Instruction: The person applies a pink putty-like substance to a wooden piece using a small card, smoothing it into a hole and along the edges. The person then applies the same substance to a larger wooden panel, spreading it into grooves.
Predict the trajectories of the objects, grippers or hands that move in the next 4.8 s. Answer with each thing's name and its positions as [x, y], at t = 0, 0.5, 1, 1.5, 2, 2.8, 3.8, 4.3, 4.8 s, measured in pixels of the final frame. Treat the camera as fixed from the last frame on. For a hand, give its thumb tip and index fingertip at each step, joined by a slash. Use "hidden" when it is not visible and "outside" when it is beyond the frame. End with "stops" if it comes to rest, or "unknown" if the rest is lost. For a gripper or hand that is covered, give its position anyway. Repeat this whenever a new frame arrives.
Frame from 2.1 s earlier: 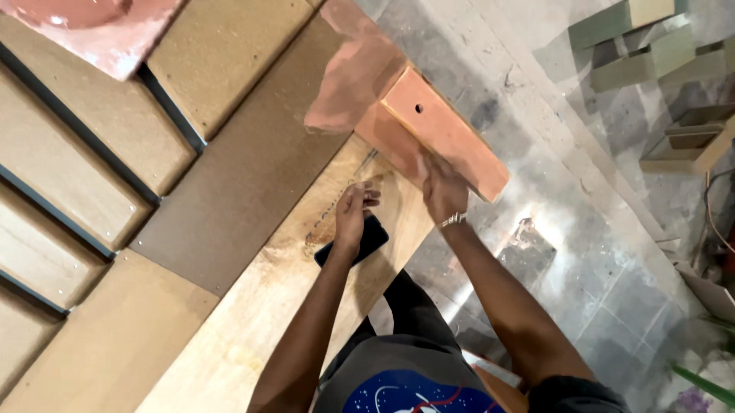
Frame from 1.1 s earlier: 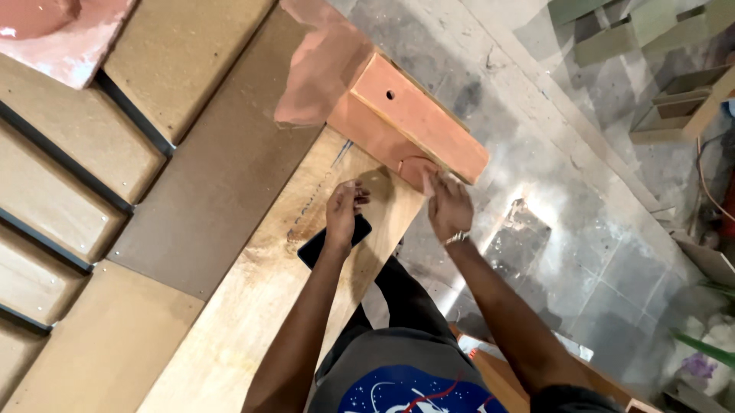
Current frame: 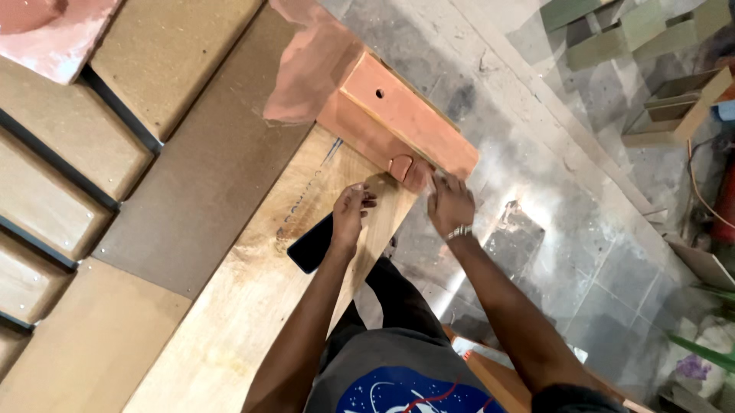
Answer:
small metal putty card: [428, 181] [408, 199] [395, 182] [458, 105] [423, 101] [445, 124] [409, 64] [377, 55] [374, 46]
left hand: [360, 188]/[369, 187] [358, 191]/[368, 189] [341, 187]/[353, 185] [365, 158]/[373, 154] [413, 164]/[410, 155] [427, 168]/[419, 157] [439, 99]/[433, 88] [428, 103]/[422, 90] [426, 108]/[421, 96]
right hand: [433, 195]/[435, 174] [418, 211]/[410, 193] [400, 192]/[393, 177] [465, 107]/[454, 95] [432, 85]/[414, 100] [454, 110]/[442, 121] [408, 48]/[400, 69] [384, 41]/[371, 56] [376, 33]/[367, 51]

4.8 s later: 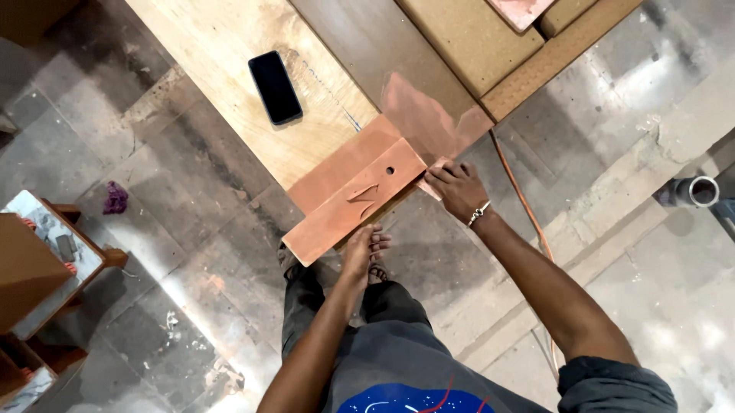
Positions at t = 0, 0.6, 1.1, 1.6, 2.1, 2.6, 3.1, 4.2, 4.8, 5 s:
small metal putty card: [431, 184] [396, 217] [426, 181] [365, 246] [357, 253] [361, 243] [347, 252] [345, 238] [358, 236] [385, 231]
left hand: [368, 225]/[381, 228] [359, 235]/[371, 237] [360, 236]/[373, 240] [341, 252]/[354, 256] [330, 262]/[344, 263] [327, 263]/[341, 264] [323, 265]/[336, 265] [331, 259]/[344, 260] [299, 218]/[312, 224] [321, 221]/[335, 233]
right hand: [441, 186]/[427, 176] [410, 221]/[389, 206] [431, 193]/[432, 175] [376, 248]/[369, 240] [372, 262]/[353, 243] [371, 247]/[363, 236] [354, 252]/[345, 240] [356, 244]/[343, 229] [360, 248]/[354, 234] [395, 237]/[390, 233]

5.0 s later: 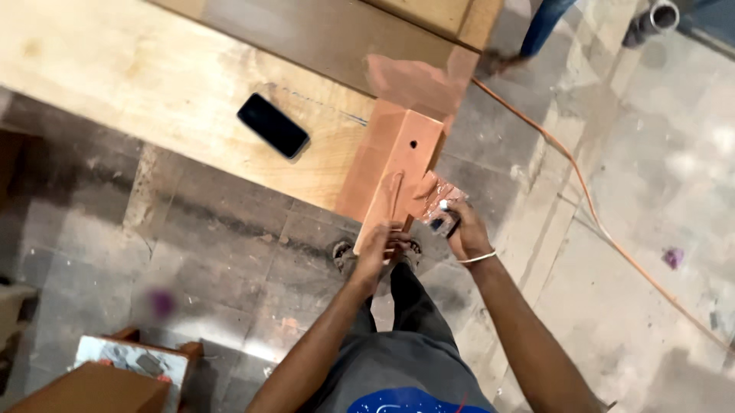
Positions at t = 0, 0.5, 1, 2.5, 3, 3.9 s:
small metal putty card: [438, 202] [435, 218] [416, 195] [397, 223] [393, 225] [373, 239]
left hand: [384, 223]/[398, 226] [415, 219]/[424, 203] [401, 200]/[407, 186] [385, 225]/[390, 213] [381, 229]/[388, 215] [357, 245]/[366, 233]
right hand: [450, 203]/[443, 202] [484, 215]/[470, 196] [467, 181]/[463, 161] [451, 162]/[443, 139] [433, 218]/[424, 193] [405, 264]/[398, 239]

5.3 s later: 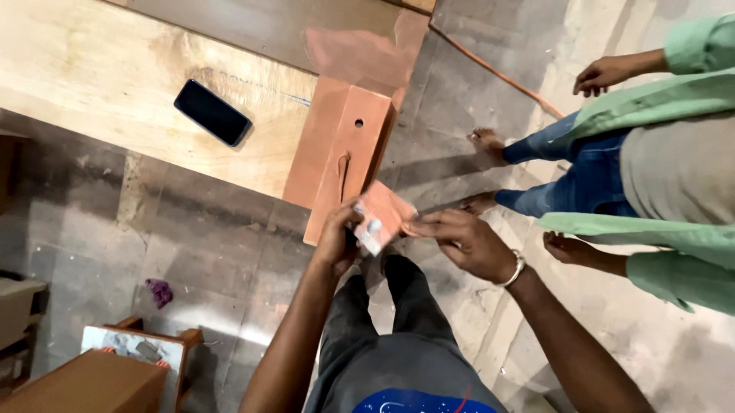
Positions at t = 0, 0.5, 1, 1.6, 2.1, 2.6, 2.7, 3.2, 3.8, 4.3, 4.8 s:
small metal putty card: [382, 217] [352, 196] [339, 217] [346, 263] [380, 286] [395, 255] [376, 230] [359, 233] [321, 258] [381, 291] [436, 233]
left hand: [359, 215]/[372, 201] [340, 200]/[348, 180] [324, 218]/[332, 198] [325, 263]/[343, 244] [359, 274]/[386, 258] [375, 247]/[398, 224] [359, 230]/[380, 208] [340, 231]/[356, 211] [305, 258]/[322, 236] [366, 280]/[394, 263] [420, 226]/[444, 210]
right hand: [440, 242]/[412, 229] [409, 123]/[398, 100] [396, 170]/[383, 147] [384, 261]/[372, 238] [431, 269]/[390, 256] [433, 270]/[405, 233] [429, 246]/[409, 215] [391, 132]/[394, 105] [358, 252]/[356, 229] [453, 333]/[416, 297] [524, 270]/[507, 233]

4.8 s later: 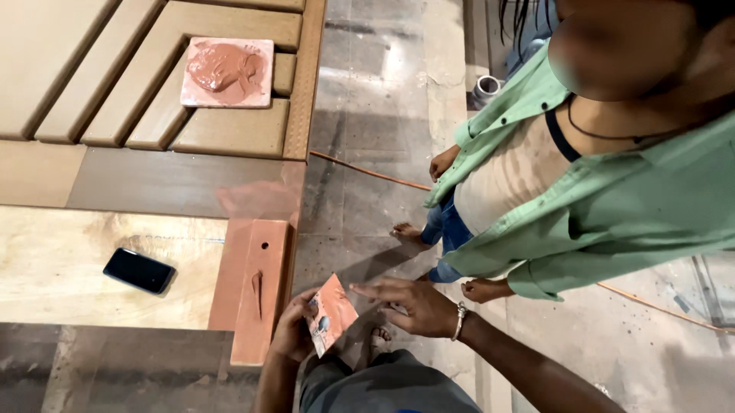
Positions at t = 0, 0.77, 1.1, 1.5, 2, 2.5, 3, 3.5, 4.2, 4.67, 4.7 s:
small metal putty card: [330, 314] [268, 271] [272, 272] [311, 263] [315, 255] [316, 262] [317, 263] [324, 239] [292, 265] [291, 316] [291, 316]
left hand: [313, 312]/[332, 292] [251, 274]/[256, 265] [259, 286]/[254, 277] [304, 277]/[295, 271] [308, 267]/[299, 262] [312, 273]/[303, 267] [312, 276]/[303, 270] [320, 250]/[312, 240] [284, 282]/[272, 262] [268, 330]/[268, 315] [267, 331]/[269, 318]
right hand: [384, 316]/[354, 289] [316, 232]/[294, 233] [291, 205]/[277, 207] [273, 216]/[262, 221] [286, 215]/[273, 222] [301, 215]/[287, 221] [292, 216]/[273, 222] [321, 191]/[290, 202] [305, 231]/[275, 245] [292, 293]/[248, 313] [293, 298]/[248, 316]

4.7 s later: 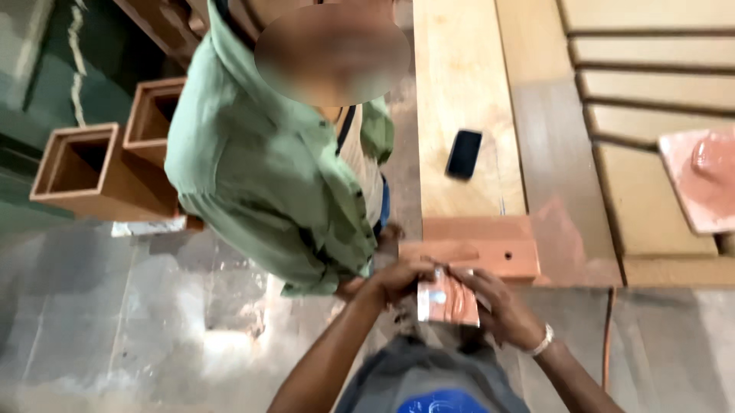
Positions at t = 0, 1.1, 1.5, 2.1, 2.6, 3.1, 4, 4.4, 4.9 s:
small metal putty card: [447, 298] [459, 283] [486, 308] [486, 301] [476, 299] [477, 282] [452, 261] [430, 276] [430, 255]
left hand: [432, 277]/[443, 276] [436, 272]/[444, 268] [465, 290]/[483, 277] [466, 282]/[490, 267] [458, 279]/[476, 265] [449, 290]/[456, 294] [383, 263]/[392, 268] [408, 247]/[416, 253] [395, 229]/[402, 236]
right hand: [472, 308]/[453, 268] [511, 334]/[479, 302] [514, 329]/[493, 260] [526, 322]/[505, 262] [507, 295]/[500, 244] [466, 291]/[461, 290] [452, 276]/[455, 259] [434, 289]/[440, 274] [428, 255]/[431, 260]

